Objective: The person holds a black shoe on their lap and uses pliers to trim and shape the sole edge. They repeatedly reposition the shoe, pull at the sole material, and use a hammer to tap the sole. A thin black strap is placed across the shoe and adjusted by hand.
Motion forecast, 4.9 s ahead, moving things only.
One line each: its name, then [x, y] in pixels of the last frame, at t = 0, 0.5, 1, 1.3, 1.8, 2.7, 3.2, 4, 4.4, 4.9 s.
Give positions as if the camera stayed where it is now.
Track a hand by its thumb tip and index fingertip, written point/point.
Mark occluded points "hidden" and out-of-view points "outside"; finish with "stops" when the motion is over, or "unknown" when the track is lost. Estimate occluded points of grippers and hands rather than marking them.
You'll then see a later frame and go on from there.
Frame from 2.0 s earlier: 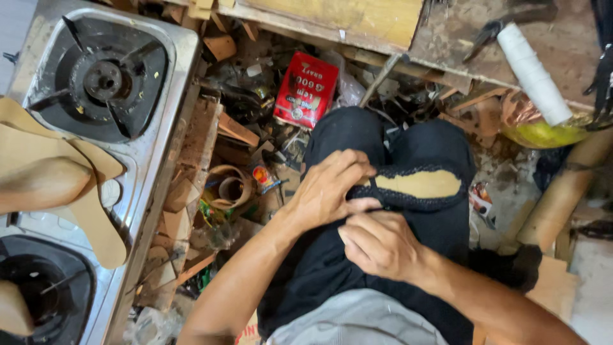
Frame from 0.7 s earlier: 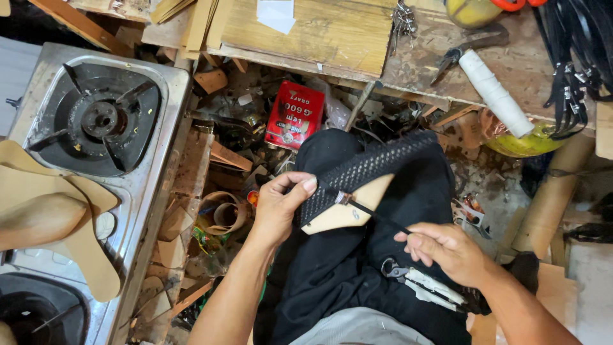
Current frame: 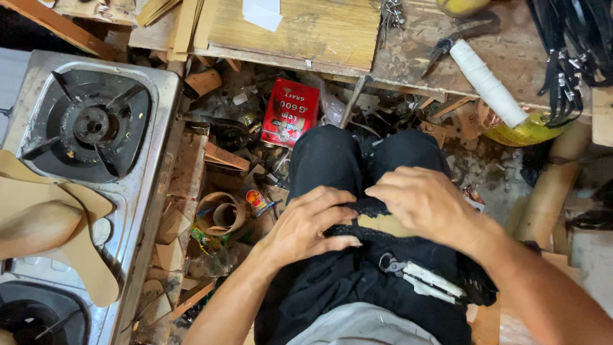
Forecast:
black mesh shoe on a last: [388, 224] [373, 209] [376, 207] [377, 207] [377, 207] [382, 205] [382, 206] [381, 178] stops
hammer with white-wrapped handle: [476, 69] [476, 69] [476, 69] [476, 69] [476, 69] [476, 69] [476, 69] [411, 226] [395, 223] [423, 226]
left hand: [356, 247]/[352, 216] [357, 235]/[347, 187] [358, 233]/[350, 191] [358, 231]/[351, 194] [356, 228]/[351, 191] [355, 230]/[355, 192] [354, 229]/[359, 192] [350, 204]/[353, 169] [352, 206]/[356, 170] [351, 208]/[348, 147]
right hand: [386, 205]/[372, 193] [372, 195]/[371, 187] [365, 206]/[362, 199] [369, 197]/[367, 192] [362, 215]/[356, 203] [360, 215]/[357, 203] [380, 210]/[376, 197] [409, 231]/[417, 217] [394, 240]/[394, 230] [423, 247]/[423, 229]

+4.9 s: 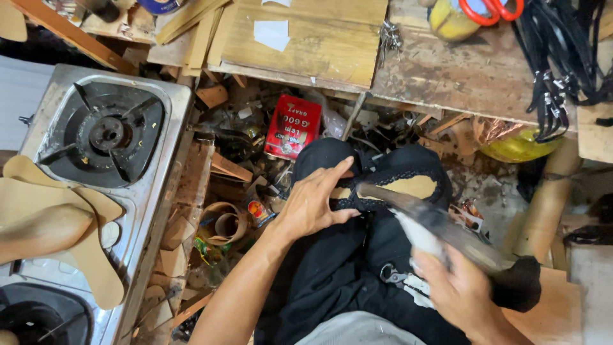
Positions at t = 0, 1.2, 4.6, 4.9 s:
hammer with white-wrapped handle: [421, 235] [400, 220] hidden [418, 215]
tan cardboard strip: hidden hidden [239, 40] [261, 53]
left hand: [352, 217]/[350, 158] [349, 221]/[333, 176] [192, 36]/[188, 36] [205, 33]/[196, 26]
right hand: [422, 256]/[422, 238] [404, 246]/[407, 227] unknown

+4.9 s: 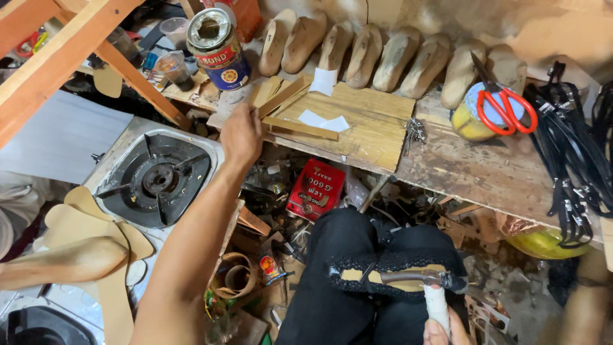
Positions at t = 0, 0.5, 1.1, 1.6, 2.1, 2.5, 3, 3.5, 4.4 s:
black mesh shoe on a last: [395, 275] [395, 275] [395, 275] [395, 275] [394, 263] [390, 266] [389, 269] [391, 268] [386, 265]
hammer with white-wrapped handle: [436, 302] [440, 304] [439, 307] [474, 298] [486, 252] [473, 245] [467, 244] [428, 298] [467, 319]
tan cardboard strip: [301, 128] [307, 133] [287, 87] [391, 322] [401, 275] [393, 271] [392, 267] [389, 266] [386, 266]
tan cardboard strip: [284, 97] [273, 105] stops
left hand: [258, 109]/[252, 103] [286, 139]/[283, 120] [269, 114]/[272, 121] [345, 306]/[346, 294] [343, 260]/[349, 240] [360, 270]/[349, 240] [358, 263]/[349, 241] [359, 260]/[349, 238] [353, 259]/[346, 239]
right hand: [434, 316]/[439, 291] [435, 319]/[440, 294] [427, 324]/[437, 302] [438, 323]/[454, 305] [449, 273]/[467, 258] [441, 266]/[456, 251] [442, 263]/[455, 250] [425, 332]/[433, 309] [456, 340]/[477, 312]

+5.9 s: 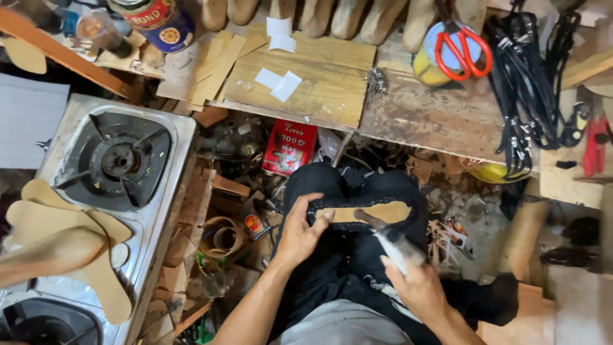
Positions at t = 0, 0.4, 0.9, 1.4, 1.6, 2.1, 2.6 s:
black mesh shoe on a last: [364, 213] [364, 214] [357, 213] [377, 258] [380, 256] [384, 204] [392, 129]
hammer with white-wrapped handle: [393, 249] [435, 243] [410, 232] [452, 133] [445, 125] [456, 132] [456, 132]
left hand: [330, 215]/[321, 197] [331, 211]/[322, 195] [325, 216]/[316, 201] [348, 287]/[354, 242] [358, 287]/[366, 246] [366, 246]/[361, 207] [387, 196]/[358, 137]
right hand: [391, 271]/[394, 258] [421, 264]/[436, 243] [405, 251]/[416, 229] [451, 162]/[460, 137] [444, 152]/[451, 128] [385, 249]/[415, 212] [372, 234]/[413, 189]

